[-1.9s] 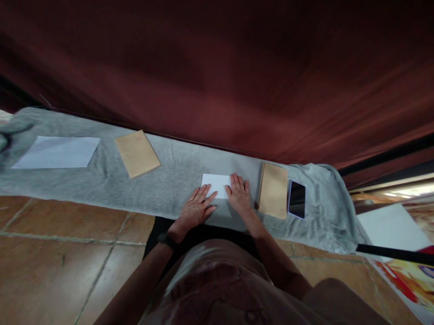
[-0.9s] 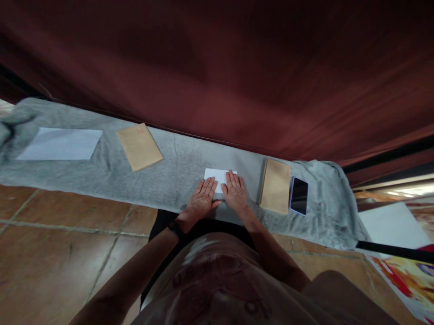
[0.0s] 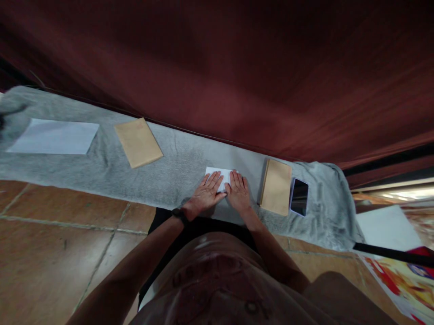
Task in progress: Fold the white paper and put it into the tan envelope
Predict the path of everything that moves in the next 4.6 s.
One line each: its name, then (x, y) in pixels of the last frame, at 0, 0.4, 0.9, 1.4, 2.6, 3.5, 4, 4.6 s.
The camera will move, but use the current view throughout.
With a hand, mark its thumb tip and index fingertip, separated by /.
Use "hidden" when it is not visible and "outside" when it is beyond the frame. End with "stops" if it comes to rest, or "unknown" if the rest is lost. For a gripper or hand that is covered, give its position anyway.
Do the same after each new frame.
left hand: (224, 194)/(223, 178) (218, 185)/(215, 170) (210, 182)/(208, 167) (227, 195)/(228, 181) (236, 191)/(237, 180) (222, 182)/(219, 168) (215, 182)/(211, 169) (211, 184)/(206, 170)
right hand: (227, 185)/(231, 173) (233, 185)/(236, 174) (238, 186)/(239, 176) (227, 196)/(224, 184) (237, 193)/(236, 180) (237, 191)/(235, 180) (219, 186)/(219, 175) (230, 181)/(234, 170)

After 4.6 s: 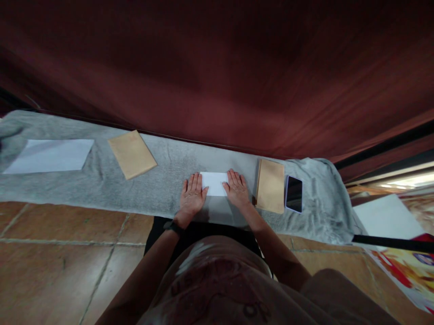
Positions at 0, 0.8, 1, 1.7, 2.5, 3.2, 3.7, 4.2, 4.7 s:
left hand: (206, 189)/(201, 175) (205, 197)/(214, 188) (205, 197)/(215, 188) (211, 184)/(216, 183) (201, 188)/(196, 186) (200, 196)/(197, 188) (217, 195)/(213, 181) (213, 195)/(207, 180) (201, 189)/(195, 174)
right hand: (225, 184)/(228, 173) (231, 176)/(229, 176) (230, 177)/(228, 178) (233, 170)/(222, 175) (222, 188)/(222, 182) (212, 193)/(213, 182) (216, 195)/(217, 182) (224, 195)/(226, 182) (214, 200)/(216, 187)

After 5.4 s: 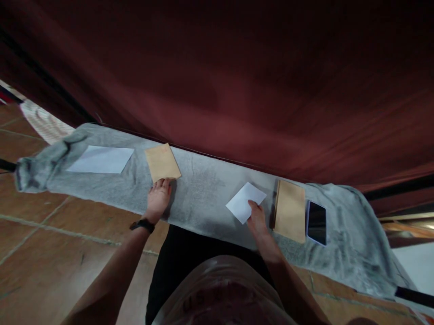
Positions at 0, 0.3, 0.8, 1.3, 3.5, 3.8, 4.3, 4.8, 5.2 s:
tan envelope: (163, 163) (162, 163) (196, 186) (201, 207) (215, 211) (208, 208) stops
left hand: (170, 187)/(173, 181) (166, 185)/(173, 185) (206, 210)/(207, 209) (215, 230)/(221, 204) (207, 221)/(216, 197) (199, 219)/(205, 193) (200, 220)/(205, 193) (202, 221)/(203, 193) (203, 220)/(207, 194)
right hand: (248, 201)/(248, 199) (251, 209)/(251, 207) (223, 207)/(221, 208) (226, 212)/(225, 211) (236, 202)/(234, 203) (250, 198)/(256, 189) (260, 198)/(259, 197) (258, 206)/(258, 210) (245, 205)/(247, 213)

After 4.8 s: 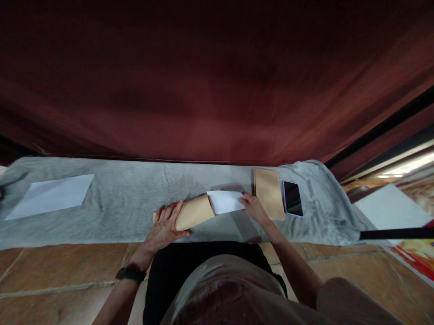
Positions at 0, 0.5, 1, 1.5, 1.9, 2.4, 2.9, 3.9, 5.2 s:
tan envelope: (188, 214) (190, 214) (195, 213) (196, 209) (197, 201) (203, 195) (202, 198) (200, 195) (200, 193)
left hand: (187, 230)/(182, 202) (188, 229)/(185, 202) (193, 227)/(191, 200) (192, 221)/(194, 197) (195, 217)/(184, 198) (206, 210)/(199, 200) (196, 209)/(194, 199) (212, 202)/(212, 190) (204, 220)/(209, 213)
right hand: (239, 200)/(239, 204) (226, 203)/(229, 209) (217, 208)/(214, 212) (220, 207)/(216, 208) (222, 206)/(218, 207) (222, 207)/(220, 206) (227, 207)/(221, 203) (220, 209)/(214, 207) (211, 203)/(204, 195)

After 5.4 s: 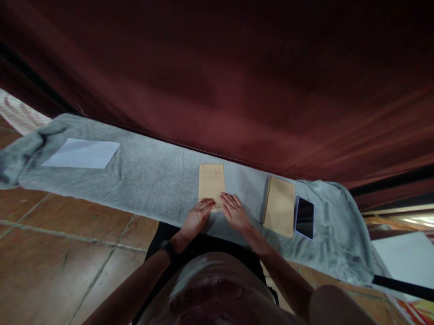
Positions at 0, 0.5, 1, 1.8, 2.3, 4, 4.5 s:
left hand: (209, 211)/(216, 205) (203, 215)/(213, 205) (224, 226)/(224, 208) (224, 183)/(223, 172) (220, 192)/(224, 182) (207, 204)/(209, 187) (222, 191)/(221, 180)
right hand: (222, 209)/(216, 198) (218, 225)/(216, 209) (223, 224)/(219, 209) (222, 223)/(218, 208) (221, 223)/(216, 210) (220, 211)/(212, 217) (224, 221)/(218, 210)

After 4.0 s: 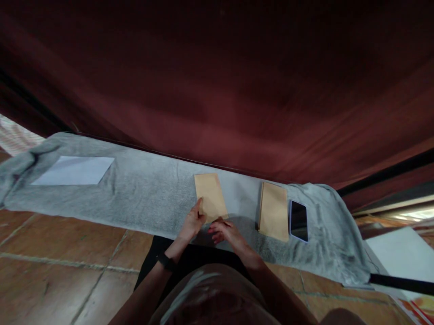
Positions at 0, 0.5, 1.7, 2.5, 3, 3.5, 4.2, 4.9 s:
tan envelope: (211, 198) (210, 197) (209, 197) (210, 198) (209, 198) (209, 197) (208, 193) (273, 207)
left hand: (203, 214)/(204, 197) (217, 200)/(216, 189) (223, 215)/(225, 203) (226, 246)/(228, 226) (223, 246)/(222, 222) (209, 242)/(207, 223) (195, 224)/(207, 217) (198, 228)/(210, 217)
right hand: (215, 220)/(208, 227) (220, 230)/(214, 219) (229, 225)/(222, 227) (206, 205)/(202, 196) (207, 194)/(212, 183) (210, 223)/(212, 208) (221, 211)/(219, 210) (286, 226)/(283, 226)

